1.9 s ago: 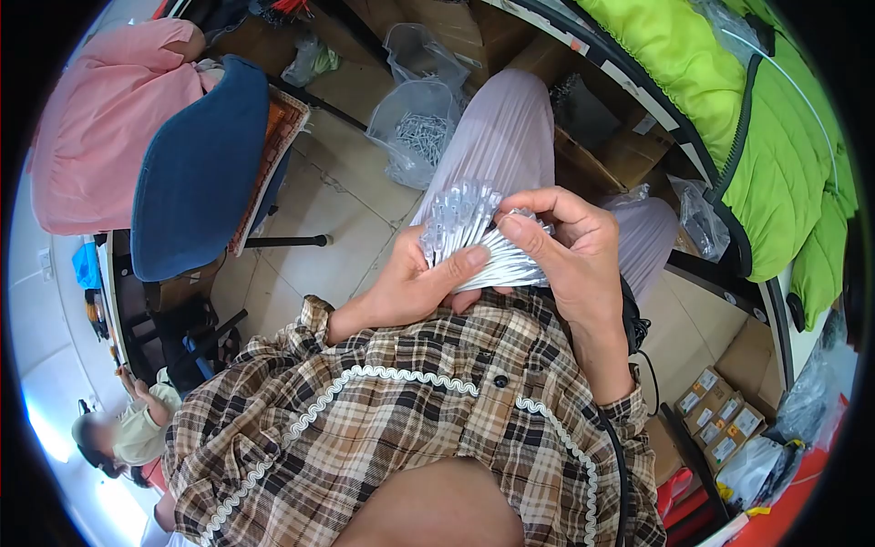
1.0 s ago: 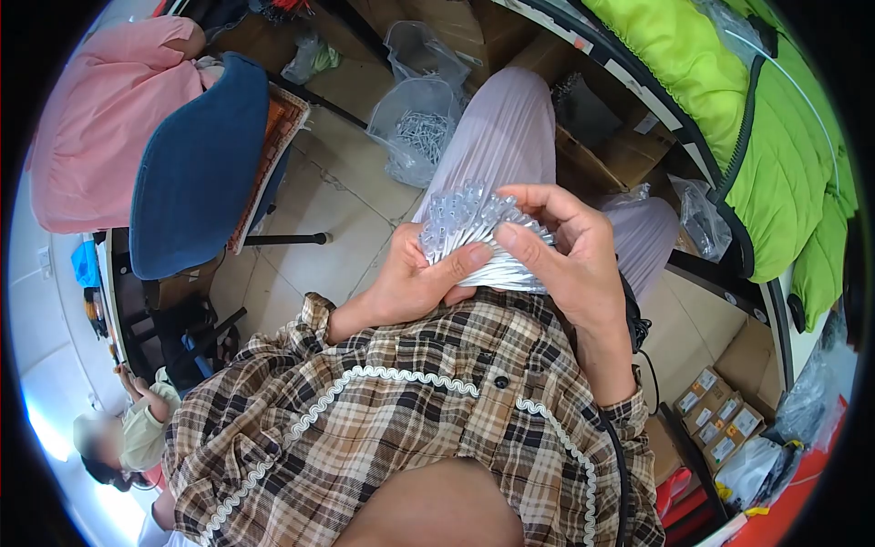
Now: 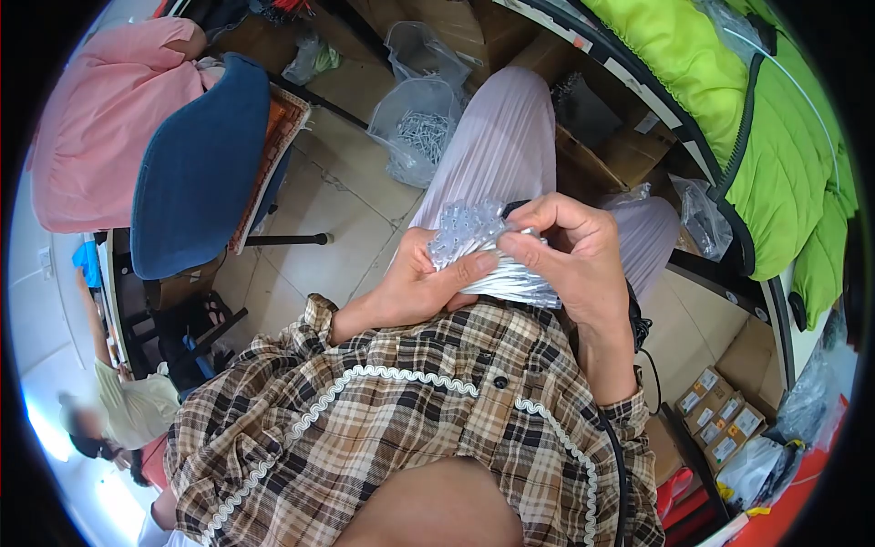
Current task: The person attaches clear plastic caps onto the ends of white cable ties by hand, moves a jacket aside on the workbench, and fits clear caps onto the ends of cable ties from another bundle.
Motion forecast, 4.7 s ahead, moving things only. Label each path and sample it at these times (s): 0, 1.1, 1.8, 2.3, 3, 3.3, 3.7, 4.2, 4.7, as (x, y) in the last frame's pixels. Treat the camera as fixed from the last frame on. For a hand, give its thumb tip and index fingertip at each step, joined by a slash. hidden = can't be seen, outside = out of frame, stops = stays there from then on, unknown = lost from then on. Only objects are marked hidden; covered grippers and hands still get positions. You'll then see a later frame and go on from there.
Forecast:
bundle of white cable ties: (489, 257) (499, 259) (492, 262) (495, 267) (505, 276) (502, 271) (498, 276) (501, 268) (508, 275)
left hand: (487, 261)/(479, 279) (496, 266)/(487, 282) (487, 257)/(484, 277) (489, 260)/(487, 279) (499, 270)/(484, 293) (500, 271)/(486, 293) (482, 268)/(476, 293) (488, 264)/(477, 292) (494, 268)/(481, 298)
right hand: (506, 244)/(506, 226) (503, 234)/(502, 223) (501, 240)/(507, 234) (500, 245)/(508, 241) stops

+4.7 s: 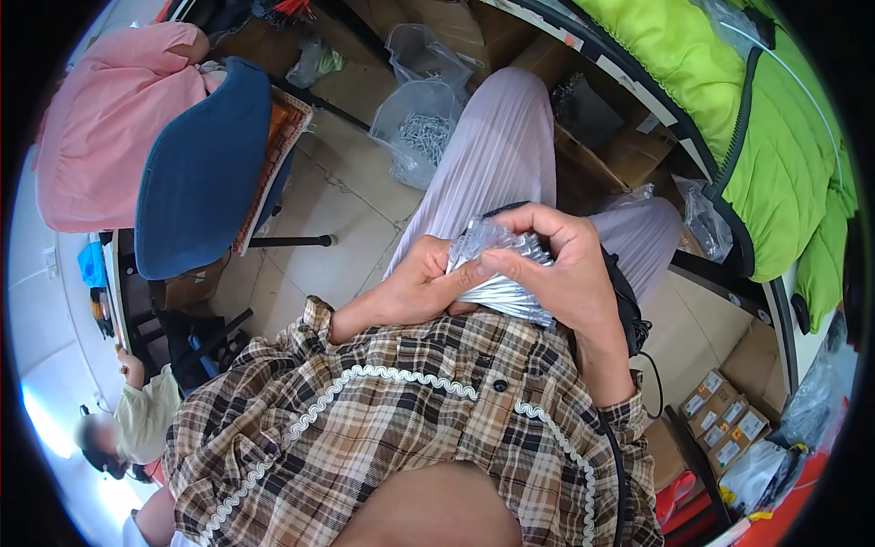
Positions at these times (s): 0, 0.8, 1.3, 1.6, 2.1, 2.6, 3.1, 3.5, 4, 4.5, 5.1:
bundle of white cable ties: (500, 276) (499, 287) (500, 289) (498, 291) stops
left hand: (487, 269)/(475, 299) (490, 278)/(468, 309) (490, 279)/(461, 308) (485, 281)/(457, 310) (484, 278)/(458, 311) (486, 281)/(459, 314) (481, 286)/(460, 313) (485, 278)/(459, 308) (487, 278)/(463, 307) (479, 274)/(468, 308) (475, 278)/(464, 310)
right hand: (493, 255)/(496, 246) (486, 262)/(495, 255) (484, 267)/(490, 255) (490, 268)/(494, 259) (486, 263)/(488, 254) (485, 259)/(484, 252) (485, 264)/(486, 256) (474, 270)/(476, 258) stops

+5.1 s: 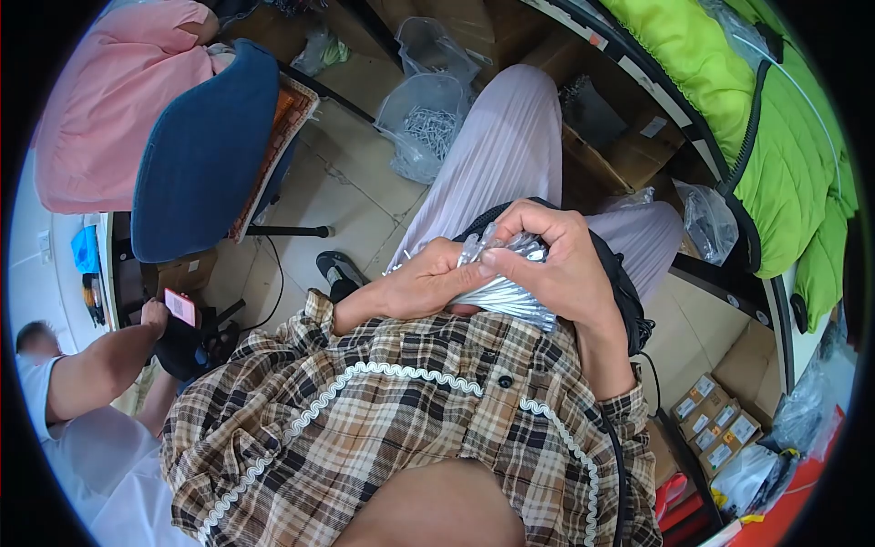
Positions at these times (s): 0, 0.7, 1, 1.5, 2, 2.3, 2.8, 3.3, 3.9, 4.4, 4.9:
bundle of white cable ties: (509, 286) (431, 270) (532, 238) (832, 272) hidden hidden hidden (844, 273) hidden hidden hidden
lime green puffer jacket: (774, 137) (774, 137) (774, 137) (774, 137) (774, 137) (774, 137) (769, 82) (727, 59) stops
single white cable tie: hidden hidden hidden hidden hidden hidden hidden (798, 116) (774, 44) (731, 106) (703, 129)
left hand: (491, 269)/(478, 301) (495, 255)/(509, 242) (522, 263)/(517, 265) unknown
right hand: (494, 258)/(494, 244) (510, 227)/(499, 169) (580, 224)/(588, 174) (817, 350)/(841, 328) unknown

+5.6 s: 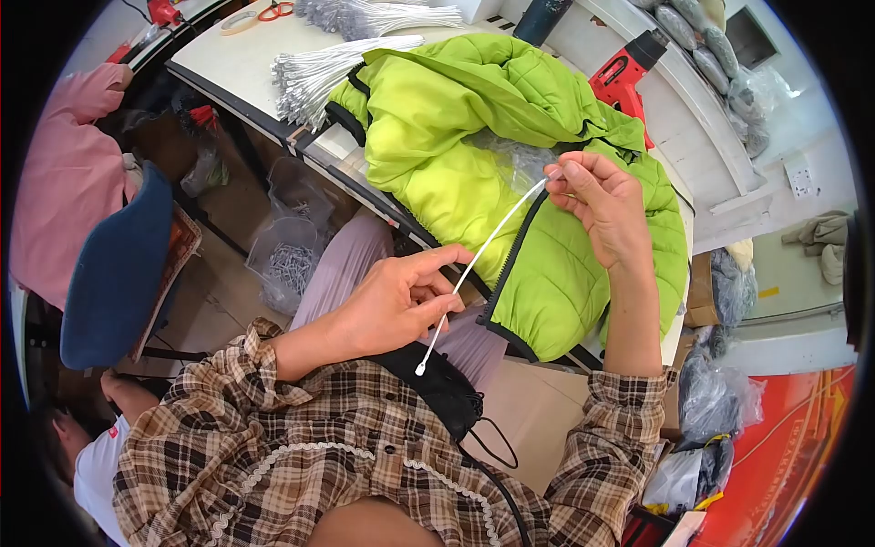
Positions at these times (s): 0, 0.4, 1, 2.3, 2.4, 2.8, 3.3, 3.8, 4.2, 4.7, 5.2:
bundle of white cable ties: hidden hidden hidden hidden hidden hidden (685, 316) (655, 272) (644, 262) (667, 259) (656, 264)
lime green puffer jacket: (526, 185) (526, 185) (526, 185) (526, 185) (526, 185) (526, 185) (547, 190) (514, 178) stops
single white cable tie: (474, 260) (473, 265) (472, 258) (438, 238) (442, 236) (590, 258) (715, 295) hidden hidden hidden hidden
left hand: (449, 309)/(470, 263) (451, 309)/(468, 264) (452, 307)/(465, 260) (446, 235)/(458, 247) (445, 219)/(459, 235) (592, 223)/(591, 240) (662, 305)/(688, 290) (600, 207)/(620, 184) (598, 188)/(614, 167) (595, 195)/(616, 172) (610, 211)/(637, 192)
right hand: (570, 163)/(561, 162) (559, 172)/(552, 173) (586, 162)/(576, 163) (494, 330)/(486, 334) (511, 345)/(504, 349) (596, 394)/(593, 395) (723, 293)/(709, 294) (656, 237)/(666, 272) (634, 244)/(645, 245) (660, 254)/(668, 247) (651, 244)/(662, 239)

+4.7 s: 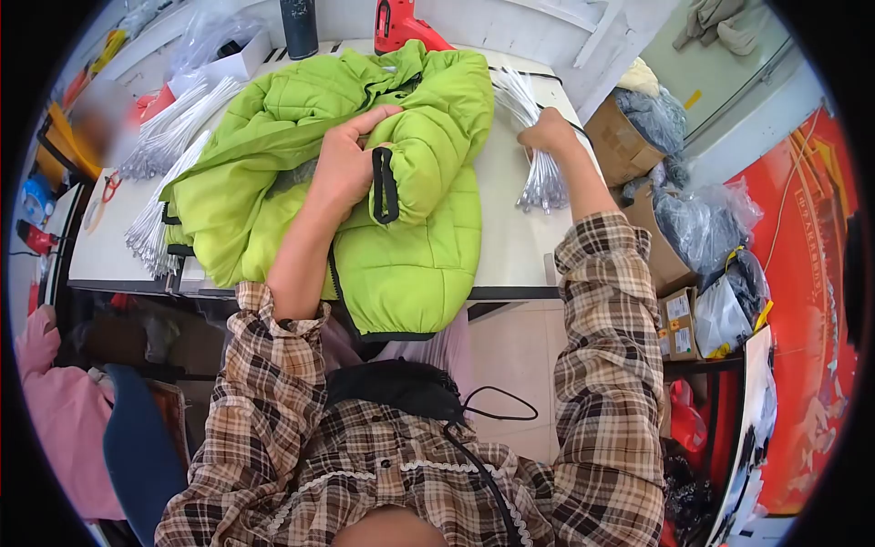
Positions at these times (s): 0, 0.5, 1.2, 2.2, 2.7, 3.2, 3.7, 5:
bundle of white cable ties: (536, 142) (530, 155) (616, 125) (619, 141) (552, 3) (143, 171) (223, 165) (200, 170)
lime green puffer jacket: (355, 185) (347, 181) (363, 162) (363, 162) (363, 162) (363, 162) (356, 193) (350, 186)
left hand: (390, 152)/(400, 114) (403, 158)/(420, 118) (639, 143)/(623, 116) (632, 129)/(627, 123) (596, 7)/outside (125, 127)/(142, 121) (226, 135)/(235, 144) (205, 141)/(221, 134)
right hand: (528, 142)/(536, 129) (514, 139)/(526, 127) (569, 167)/(581, 138) (606, 193)/(625, 145) (539, 100)/(529, 80) (229, 59)/(242, 53) (271, 95)/(285, 101) (220, 80)/(223, 85)

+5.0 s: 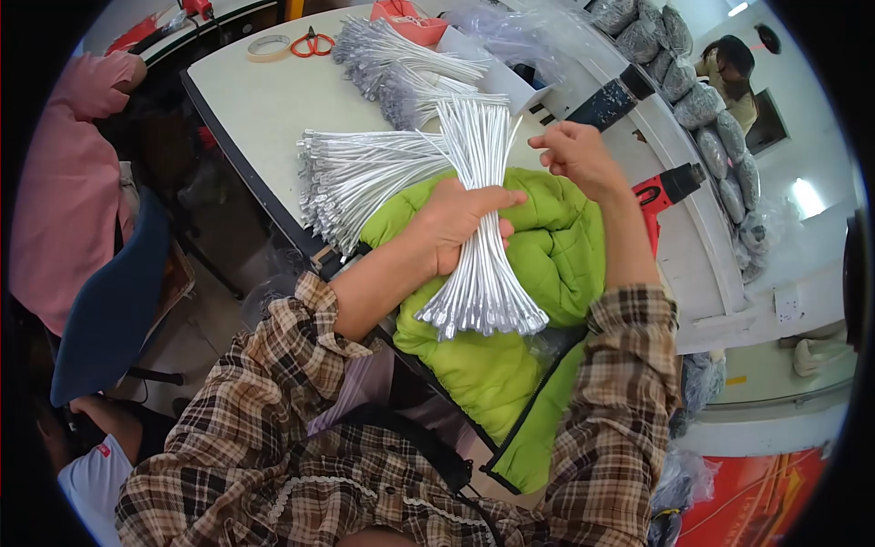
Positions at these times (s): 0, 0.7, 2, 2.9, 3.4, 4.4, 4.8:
bundle of white cable ties: (481, 219) (427, 394) (286, 426) (299, 519) (249, 424) (293, 455) (301, 459)
left hand: (511, 200)/(516, 200) (494, 351)/(510, 346) (327, 466)/(343, 431) (308, 535)/(313, 532) (278, 420)/(285, 399) (308, 456)/(329, 459) (308, 468)/(330, 432)
right hand: (546, 135)/(541, 141) (594, 402)/(593, 397) (452, 461)/(447, 439) (384, 507)/(354, 459) outside (372, 528)/(393, 513) (381, 532)/(381, 521)

